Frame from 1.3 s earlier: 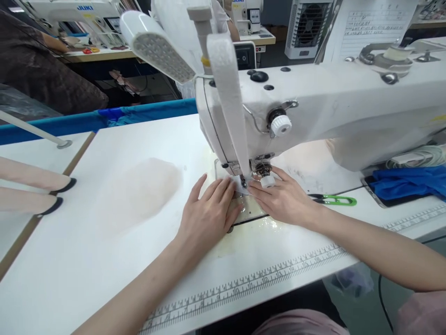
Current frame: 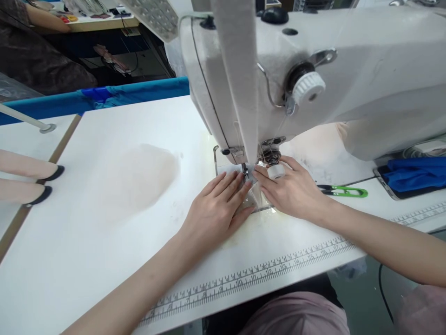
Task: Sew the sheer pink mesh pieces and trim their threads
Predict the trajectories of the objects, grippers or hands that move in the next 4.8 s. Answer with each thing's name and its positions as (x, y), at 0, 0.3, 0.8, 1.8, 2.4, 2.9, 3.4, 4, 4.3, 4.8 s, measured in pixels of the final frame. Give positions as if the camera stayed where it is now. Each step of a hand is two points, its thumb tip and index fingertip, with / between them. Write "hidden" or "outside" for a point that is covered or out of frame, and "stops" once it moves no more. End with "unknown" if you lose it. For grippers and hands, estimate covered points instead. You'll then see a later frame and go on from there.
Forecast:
sheer pink mesh piece: (252, 194) (253, 193) (252, 191) (250, 192) (249, 192) (247, 187) (246, 185) (245, 183) (246, 181) (245, 178)
left hand: (252, 207)/(253, 184) (254, 207)/(254, 184) (255, 207)/(253, 183) (246, 216)/(253, 202) (245, 209)/(251, 195) (242, 206)/(248, 191) (246, 205)/(245, 189) (250, 204)/(245, 182) (250, 200)/(244, 179) (243, 194)/(238, 175)
right hand: (262, 186)/(255, 176) (262, 184)/(256, 175) (263, 185)/(255, 176) (262, 207)/(258, 206) (261, 201)/(255, 200) (260, 198)/(252, 196) (259, 195)/(251, 189) (258, 191)/(249, 183) (258, 189)/(251, 180) (266, 184)/(257, 181)

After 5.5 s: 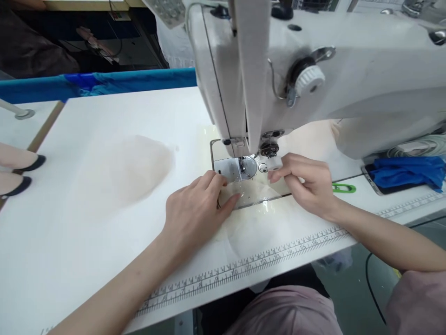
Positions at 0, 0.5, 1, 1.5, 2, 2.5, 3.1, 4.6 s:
sheer pink mesh piece: (252, 212) (254, 210) (253, 220) (254, 222) (252, 220) (253, 220) (254, 223) (251, 194)
left hand: (236, 192)/(223, 190) (236, 192)/(238, 198) (253, 208)/(241, 203) (254, 207)/(251, 211) (244, 202)/(246, 204) (245, 203)/(245, 206) (243, 203)/(248, 194) (244, 199)/(251, 184)
right hand: (291, 173)/(272, 187) (259, 194)/(247, 179) (247, 205)/(253, 205) (255, 196)/(257, 199) (255, 203)/(253, 195) (256, 206)/(251, 199) (263, 208)/(255, 216) (255, 181)/(253, 177)

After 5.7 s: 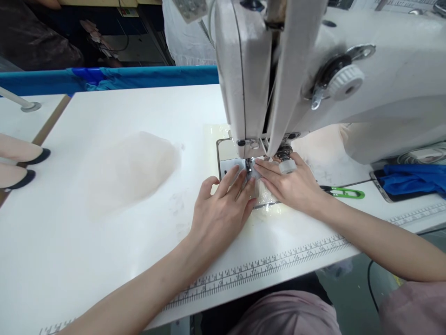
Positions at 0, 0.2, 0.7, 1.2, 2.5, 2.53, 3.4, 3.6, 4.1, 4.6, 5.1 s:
sheer pink mesh piece: (257, 191) (258, 190) (258, 201) (256, 197) (252, 187) (252, 187) (251, 182) (250, 182) (250, 181) (255, 181) (242, 181)
left hand: (252, 195)/(256, 180) (252, 195)/(257, 179) (248, 200)/(259, 183) (247, 191)/(256, 189) (248, 196)/(254, 181) (248, 197)/(254, 182) (248, 193)/(251, 180) (249, 192)/(250, 178) (249, 191)/(249, 176) (246, 195)/(247, 181) (225, 176)/(225, 165)
right hand: (264, 178)/(259, 173) (266, 177)/(260, 175) (270, 195)/(270, 200) (273, 188)/(263, 192) (261, 191)/(254, 186) (261, 192)/(254, 186) (262, 188)/(254, 183) (262, 187)/(254, 182) (262, 186)/(254, 180) (267, 180)/(266, 172) (279, 184)/(261, 187)

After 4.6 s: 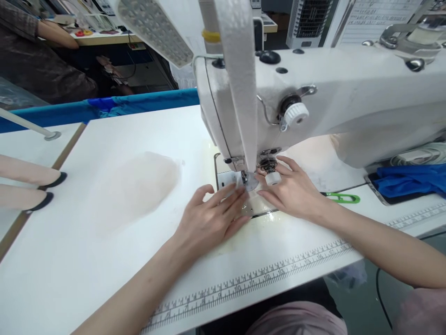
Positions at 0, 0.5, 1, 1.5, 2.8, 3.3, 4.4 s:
sheer pink mesh piece: (249, 192) (237, 193) (247, 196) (247, 195) (242, 192) (238, 190) (236, 180)
left hand: (241, 206)/(242, 193) (220, 189)/(220, 178) (250, 211)/(250, 191) (251, 213)/(251, 191) (244, 216)/(251, 203) (244, 212)/(250, 198) (242, 204)/(243, 187)
right hand: (261, 190)/(261, 183) (272, 194)/(256, 197) (269, 196)/(253, 197) (269, 196)/(253, 194) (267, 203)/(254, 201) (267, 198)/(253, 197) (265, 190)/(250, 187)

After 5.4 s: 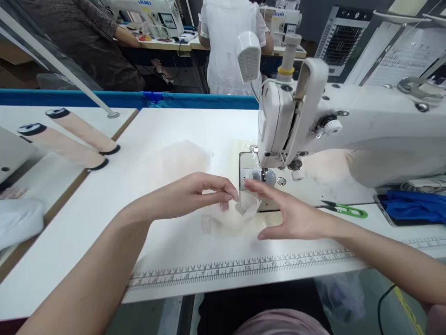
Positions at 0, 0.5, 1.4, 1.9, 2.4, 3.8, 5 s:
sheer pink mesh piece: (233, 211) (166, 229) (164, 218) (263, 233) (261, 230) (252, 223) (251, 219)
left hand: (234, 193)/(238, 204) (166, 198)/(176, 198) (159, 185)/(161, 188) (241, 245)/(244, 232) (266, 214)/(259, 218) (252, 195)/(259, 201) (250, 195)/(255, 197)
right hand: (258, 230)/(245, 181) (189, 223)/(177, 210) (199, 202)/(198, 202) (277, 213)/(284, 232) (291, 212)/(290, 233) (284, 216)/(284, 204) (281, 209)/(280, 196)

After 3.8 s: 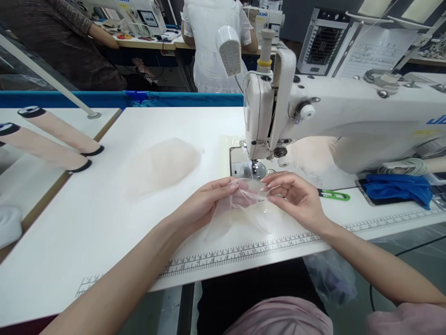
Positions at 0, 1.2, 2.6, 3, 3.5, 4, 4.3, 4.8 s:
sheer pink mesh piece: (242, 208) (242, 206) (240, 208) (233, 207) (230, 209) (229, 209) (228, 209) (234, 211)
left hand: (242, 183)/(249, 189) (239, 184)/(245, 186) (240, 190)/(251, 184) (242, 189)/(245, 181) (238, 187)/(242, 179) (237, 186)/(239, 177) (238, 187)/(240, 180) (243, 193)/(245, 186)

